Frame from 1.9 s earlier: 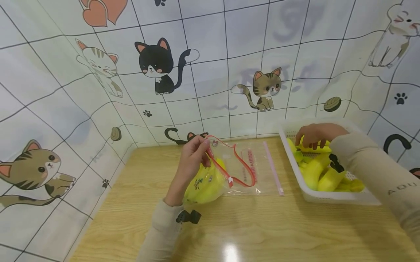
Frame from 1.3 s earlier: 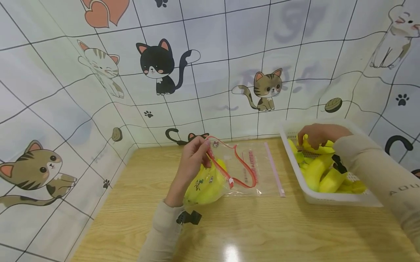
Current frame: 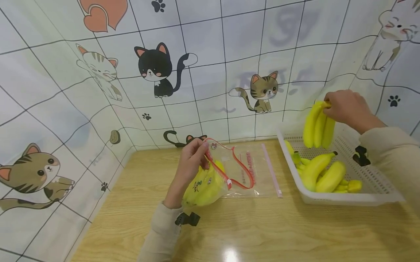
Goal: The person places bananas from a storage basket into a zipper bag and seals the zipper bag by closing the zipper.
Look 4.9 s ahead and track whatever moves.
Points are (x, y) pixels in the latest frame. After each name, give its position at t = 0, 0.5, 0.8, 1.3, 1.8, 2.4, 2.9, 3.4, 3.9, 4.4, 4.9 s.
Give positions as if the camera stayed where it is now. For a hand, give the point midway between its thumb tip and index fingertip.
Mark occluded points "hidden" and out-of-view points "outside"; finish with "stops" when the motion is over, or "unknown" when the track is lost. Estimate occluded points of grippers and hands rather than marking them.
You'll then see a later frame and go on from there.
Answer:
bunch of three yellow bananas: (319, 127) (306, 118) (283, 120) (258, 132) (244, 149) (230, 159) (220, 161) (215, 162) stops
right hand: (331, 106) (316, 92) (296, 96) (269, 106) (253, 124) (238, 144) (230, 153) (224, 153) (221, 151) (220, 148) (220, 147)

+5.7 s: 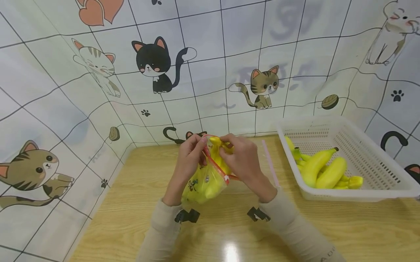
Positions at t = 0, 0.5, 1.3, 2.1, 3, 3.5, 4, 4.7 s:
clear cartoon-printed bag with red zipper: (206, 180) (206, 181) (203, 179) (204, 180) (202, 180) (205, 176) (205, 171) (224, 163)
bunch of three yellow bananas: (212, 159) (213, 162) (212, 162) (214, 162) (212, 159) (212, 156) (211, 150) (221, 145)
left hand: (209, 144) (211, 144) (205, 144) (204, 144) (208, 146) (202, 141) (199, 136) (207, 141)
right hand: (223, 144) (218, 148) (220, 147) (223, 153) (216, 155) (220, 148) (235, 150) (243, 131)

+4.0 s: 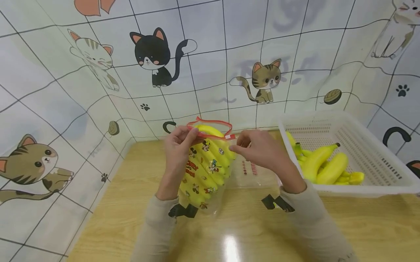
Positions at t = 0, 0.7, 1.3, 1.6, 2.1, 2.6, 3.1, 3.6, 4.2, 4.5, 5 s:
clear cartoon-printed bag with red zipper: (205, 167) (225, 159) (232, 163) (236, 167) (241, 170) (242, 169) (242, 168) (242, 167) (243, 169) (239, 167) (232, 163)
bunch of three yellow bananas: (211, 146) (221, 140) (229, 144) (236, 150) (242, 153) (243, 152) (243, 152) (243, 151) (244, 152) (241, 152) (235, 151)
left hand: (199, 132) (207, 137) (212, 144) (238, 128) (251, 127) (244, 131) (238, 134) (235, 136) (233, 139) (232, 136) (230, 134)
right hand: (236, 146) (244, 127) (249, 129) (249, 130) (252, 128) (257, 126) (263, 124) (267, 123) (269, 124) (260, 132) (244, 139)

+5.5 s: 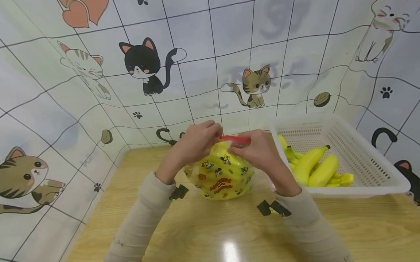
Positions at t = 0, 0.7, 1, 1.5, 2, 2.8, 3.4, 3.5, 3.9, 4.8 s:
clear cartoon-printed bag with red zipper: (220, 170) (223, 174) (221, 174) (224, 179) (227, 180) (227, 183) (225, 186) (228, 186) (232, 185) (235, 184)
bunch of three yellow bananas: (223, 158) (225, 163) (223, 162) (226, 166) (229, 167) (229, 171) (228, 171) (230, 172) (233, 170) (234, 170)
left hand: (222, 141) (227, 145) (221, 144) (222, 147) (223, 147) (229, 149) (227, 149) (227, 150) (224, 149) (228, 149)
right hand: (234, 148) (238, 157) (232, 154) (237, 149) (241, 155) (239, 166) (231, 157) (231, 156) (235, 154) (235, 152)

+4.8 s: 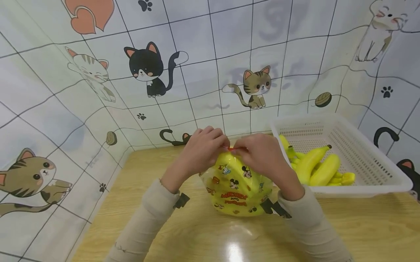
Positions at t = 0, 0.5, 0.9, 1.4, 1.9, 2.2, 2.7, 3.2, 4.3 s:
clear cartoon-printed bag with red zipper: (236, 183) (237, 183) (239, 183) (237, 183) (241, 182) (242, 182) (241, 183) (241, 176) (242, 176)
left hand: (229, 148) (226, 150) (225, 150) (229, 149) (228, 148) (225, 149) (223, 149) (223, 147) (212, 151)
right hand: (236, 151) (237, 152) (238, 152) (237, 153) (240, 148) (241, 147) (241, 147) (240, 145) (244, 143)

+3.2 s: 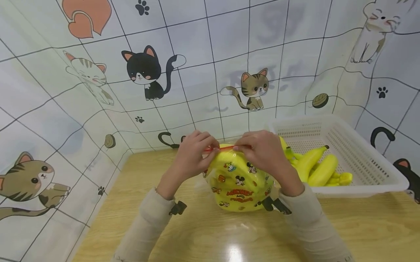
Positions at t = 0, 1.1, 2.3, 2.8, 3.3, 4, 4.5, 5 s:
clear cartoon-printed bag with red zipper: (239, 179) (240, 179) (237, 181) (237, 181) (233, 172) (218, 166) (182, 155) (165, 163)
bunch of three yellow bananas: (237, 165) (237, 165) (235, 167) (235, 167) (233, 158) (220, 148) (180, 139) (165, 152)
left hand: (221, 150) (209, 154) (196, 160) (206, 158) (220, 171) (206, 160) (170, 150) (153, 156)
right hand: (237, 148) (241, 146) (238, 150) (237, 149) (241, 140) (241, 128) (217, 147) (180, 178)

